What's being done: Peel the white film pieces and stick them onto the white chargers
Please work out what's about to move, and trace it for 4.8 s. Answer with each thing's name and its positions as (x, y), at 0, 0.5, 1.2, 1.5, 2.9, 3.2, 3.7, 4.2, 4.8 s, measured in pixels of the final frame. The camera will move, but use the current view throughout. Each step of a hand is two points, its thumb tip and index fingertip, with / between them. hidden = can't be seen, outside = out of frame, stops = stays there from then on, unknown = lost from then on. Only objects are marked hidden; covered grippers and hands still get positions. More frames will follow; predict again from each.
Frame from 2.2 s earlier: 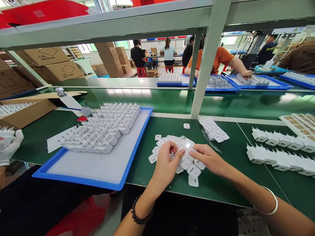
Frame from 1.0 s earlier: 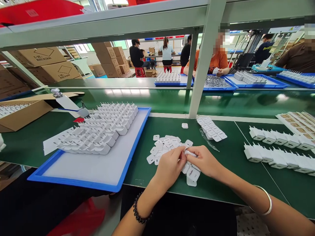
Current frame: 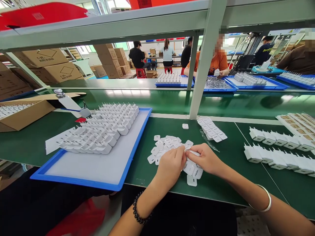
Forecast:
clear film sheet of white square pieces: (192, 165) (190, 164) (190, 159) (188, 155) (202, 148) (201, 149) (196, 154) (196, 155) (194, 155)
left hand: (183, 153)/(185, 149) (170, 142)/(175, 146) (182, 147)/(184, 139) (176, 134)/(180, 128) (192, 143)/(198, 137) (192, 141)/(195, 133) (183, 134)/(183, 142) (167, 137)/(166, 135) (184, 146)/(182, 131)
right hand: (186, 153)/(198, 160) (187, 157)/(200, 160) (187, 153)/(187, 158) (188, 157)/(185, 154) (198, 146)/(196, 147) (195, 148)/(195, 150) (194, 157)/(192, 154) (190, 152)/(190, 155) (189, 156)/(189, 156)

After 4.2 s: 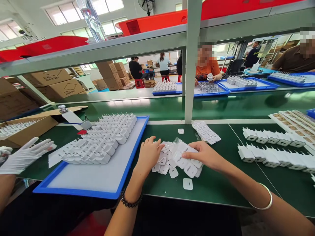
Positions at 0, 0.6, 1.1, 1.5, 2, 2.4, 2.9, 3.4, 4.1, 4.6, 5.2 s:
clear film sheet of white square pieces: (188, 158) (185, 158) (187, 161) (189, 164) (187, 165) (182, 157) (185, 159) (184, 158) (184, 156) (186, 159) (188, 157)
left hand: (162, 143)/(162, 141) (176, 151)/(173, 137) (183, 157)/(183, 149) (182, 152)/(181, 167) (178, 153)/(184, 146) (165, 145)/(172, 139) (164, 144)/(168, 142) (173, 150)/(175, 136) (178, 153)/(179, 140) (180, 159)/(178, 145) (181, 154)/(182, 145)
right hand: (181, 156)/(183, 158) (180, 159)/(181, 160) (180, 160)/(181, 162) (179, 163)/(182, 165) (179, 162)/(182, 164) (178, 158)/(179, 159) (179, 157)/(181, 159) (181, 156)/(178, 156) (180, 152)/(183, 154) (181, 157)/(181, 157) (184, 154)/(183, 155)

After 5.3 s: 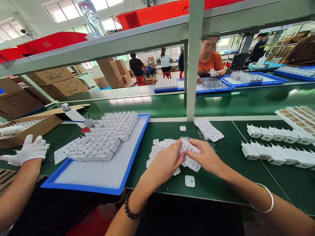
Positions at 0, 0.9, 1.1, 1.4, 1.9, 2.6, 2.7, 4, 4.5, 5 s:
clear film sheet of white square pieces: (190, 155) (189, 154) (190, 153) (188, 152) (188, 152) (189, 145) (189, 142) (209, 126) (193, 138) (196, 143)
left hand: (184, 153)/(183, 143) (177, 146)/(182, 145) (179, 150)/(183, 145) (179, 153)/(183, 146) (176, 144)/(178, 149) (178, 139)/(181, 132) (175, 130)/(181, 131) (177, 156)/(183, 157) (183, 140)/(186, 126) (190, 139)/(192, 130)
right hand: (187, 152)/(184, 153) (184, 149)/(184, 150) (182, 149)/(183, 150) (182, 150)/(184, 152) (185, 149)/(186, 152) (189, 143)/(187, 143) (191, 144)/(188, 142) (212, 124)/(210, 120) (194, 142)/(190, 137) (191, 142)/(194, 146)

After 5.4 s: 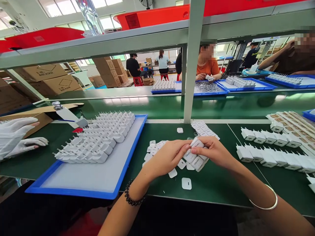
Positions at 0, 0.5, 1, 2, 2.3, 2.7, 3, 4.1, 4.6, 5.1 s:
clear film sheet of white square pieces: (196, 154) (195, 156) (193, 161) (193, 162) (193, 163) (193, 163) (194, 162) (191, 164) (193, 158) (186, 166)
left hand: (190, 146)/(199, 147) (191, 147)/(197, 140) (188, 148)/(195, 146) (187, 152)/(196, 146) (187, 152)/(195, 146) (187, 157)/(194, 149) (184, 158)/(194, 149) (183, 148)/(190, 145) (161, 142)/(164, 143) (181, 154)/(186, 147)
right hand: (189, 150)/(191, 154) (187, 155)/(192, 159) (187, 161)/(191, 164) (185, 162)/(195, 166) (185, 163)/(193, 166) (185, 165)/(195, 168) (185, 162)/(195, 167) (183, 162)/(187, 164) (186, 154)/(188, 158) (181, 161)/(177, 158)

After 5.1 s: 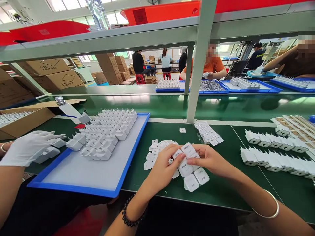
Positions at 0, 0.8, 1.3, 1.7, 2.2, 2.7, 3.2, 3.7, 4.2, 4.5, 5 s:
clear film sheet of white square pieces: (191, 167) (196, 171) (194, 170) (195, 166) (194, 164) (190, 158) (190, 156) (191, 155) (190, 156) (190, 156) (193, 154)
white square piece: hidden hidden (180, 152) (167, 135) hidden hidden hidden hidden hidden hidden hidden
left hand: (186, 154)/(190, 148) (184, 152)/(180, 167) (184, 145)/(180, 158) (164, 134)/(164, 145) (184, 154)/(186, 145) (180, 149)/(186, 142) (184, 156)/(184, 146) (180, 153)/(185, 145) (184, 158)/(186, 148) (184, 160)/(186, 150) (185, 156)/(187, 144)
right hand: (186, 162)/(181, 158) (185, 162)/(190, 166) (183, 161)/(186, 166) (186, 161)/(191, 166) (185, 151)/(194, 164) (186, 155)/(183, 157) (187, 153)/(184, 157) (187, 153)/(185, 157) (187, 155)/(186, 161) (187, 156)/(187, 162) (189, 154)/(191, 160)

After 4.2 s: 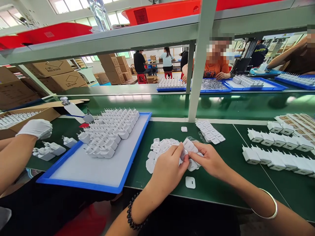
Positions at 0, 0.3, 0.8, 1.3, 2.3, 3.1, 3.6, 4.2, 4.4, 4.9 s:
clear film sheet of white square pieces: (191, 153) (191, 153) (193, 152) (195, 152) (197, 158) (200, 158) (195, 154) (195, 151) (196, 156) (194, 150)
white square piece: hidden hidden hidden hidden (192, 147) (185, 144) hidden hidden hidden hidden
left hand: (185, 155)/(187, 146) (185, 158)/(187, 148) (186, 154)/(188, 142) (186, 154)/(190, 142) (188, 152)/(192, 141) (180, 139)/(183, 146) (167, 147)/(167, 148) (194, 162)/(190, 135) (177, 140)/(185, 138) (193, 157)/(193, 140)
right hand: (187, 152)/(187, 159) (188, 154)/(188, 160) (190, 152)/(192, 158) (190, 149)/(190, 153) (189, 154)/(191, 159) (193, 155)/(198, 158) (191, 153)/(193, 155) (194, 150)/(192, 151) (195, 157)/(195, 160) (195, 152)/(195, 157)

